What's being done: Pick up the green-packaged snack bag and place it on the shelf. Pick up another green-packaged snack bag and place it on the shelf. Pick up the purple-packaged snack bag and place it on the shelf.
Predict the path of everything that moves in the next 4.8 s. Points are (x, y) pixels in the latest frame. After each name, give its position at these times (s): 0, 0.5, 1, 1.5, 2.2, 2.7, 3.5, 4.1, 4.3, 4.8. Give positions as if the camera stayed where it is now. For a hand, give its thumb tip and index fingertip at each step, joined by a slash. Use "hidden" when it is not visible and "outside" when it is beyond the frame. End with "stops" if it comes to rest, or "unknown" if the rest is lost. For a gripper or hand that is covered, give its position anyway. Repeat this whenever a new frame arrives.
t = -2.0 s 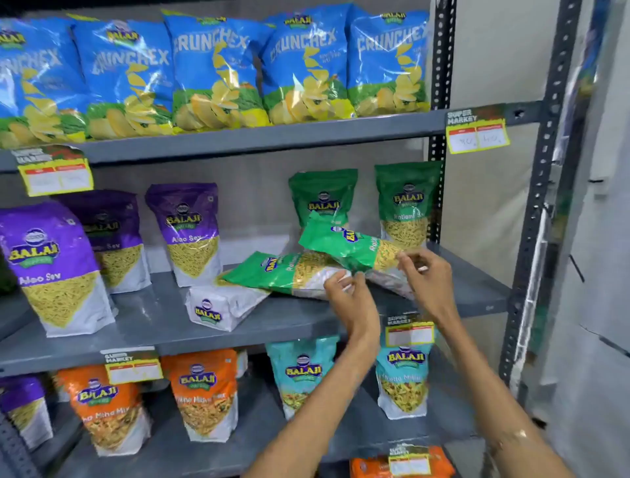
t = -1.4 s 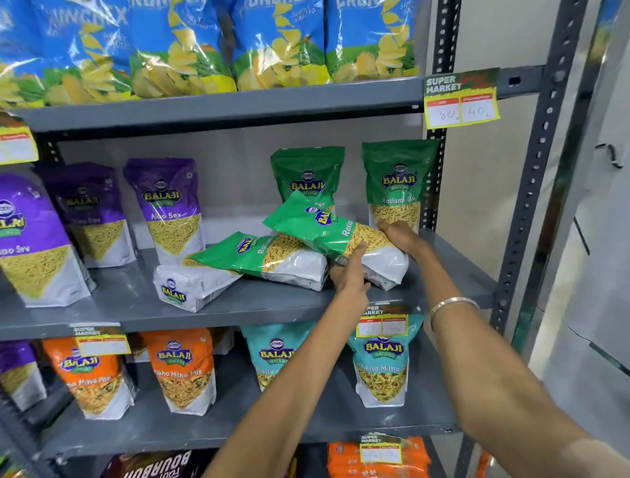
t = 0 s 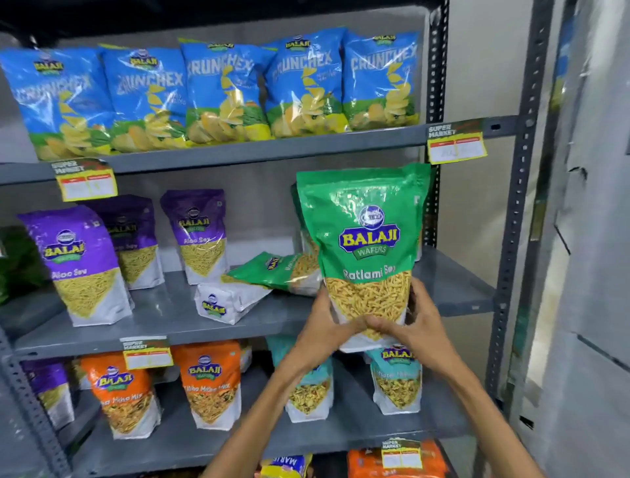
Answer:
green Balaji Ratlami Sev bag: (366, 256) (419, 231) stops
green Balaji Ratlami Sev bag: (281, 272) (281, 272) (281, 272) (289, 275) (295, 259) (301, 242) (335, 237) stops
purple Balaji Aloo Sev bag: (234, 296) (234, 296) (234, 296) (234, 296) (234, 296) (234, 296) (234, 296) (234, 296) (242, 286) (240, 277)
left hand: (375, 319)/(349, 278) (428, 285)/(405, 252) (403, 273)/(383, 249) (317, 260)/(305, 279) (291, 304)/(278, 285) (280, 305)/(268, 276) (330, 270)/(320, 252) (214, 258)/(207, 257) (218, 275)/(214, 286) (231, 309)/(223, 292)
right hand: (368, 323)/(390, 276) (425, 273)/(440, 246) (423, 266)/(434, 252) (310, 243)/(319, 255) (307, 297)/(327, 280) (306, 301)/(337, 277) (340, 265)/(358, 253) (264, 278)/(273, 303) (240, 267)/(270, 288) (246, 297)/(254, 285)

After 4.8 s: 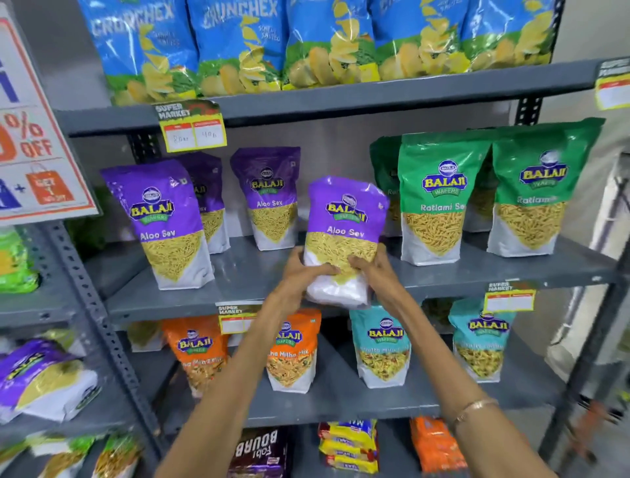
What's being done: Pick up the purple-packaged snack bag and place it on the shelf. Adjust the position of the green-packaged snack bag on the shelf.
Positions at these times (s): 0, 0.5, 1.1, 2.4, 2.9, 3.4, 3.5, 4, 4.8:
green Balaji Ratlami Sev bag: (439, 199) (439, 199) (439, 199) (439, 199) (439, 199) (439, 199) (439, 199) (429, 200) (424, 202)
purple Balaji Aloo Sev bag: (344, 241) (343, 223) (292, 223) (267, 216) stops
left hand: (338, 275)/(324, 257) (342, 301)/(303, 258) (290, 276)/(267, 247) (263, 285)/(253, 250) (262, 284)/(250, 249) (311, 264)/(304, 250) (348, 260)/(344, 246) (431, 258)/(405, 236) (419, 258)/(410, 235)
right hand: (351, 262)/(360, 250) (363, 273)/(382, 232) (309, 258)/(318, 228) (274, 275)/(288, 245) (273, 275)/(287, 245) (344, 270)/(341, 268) (388, 259)/(388, 256) (435, 245)/(449, 226) (438, 248)/(445, 221)

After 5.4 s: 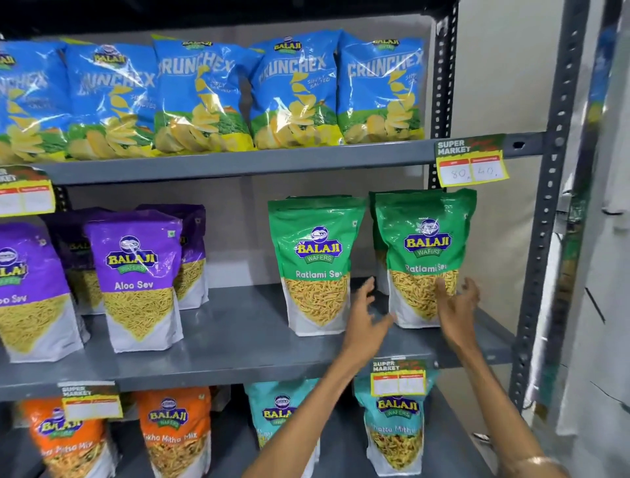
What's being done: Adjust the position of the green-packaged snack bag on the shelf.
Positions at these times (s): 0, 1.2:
left hand: (394, 314)/(376, 281) (407, 325)/(390, 294)
right hand: (434, 277)/(457, 282) (439, 284)/(434, 278)

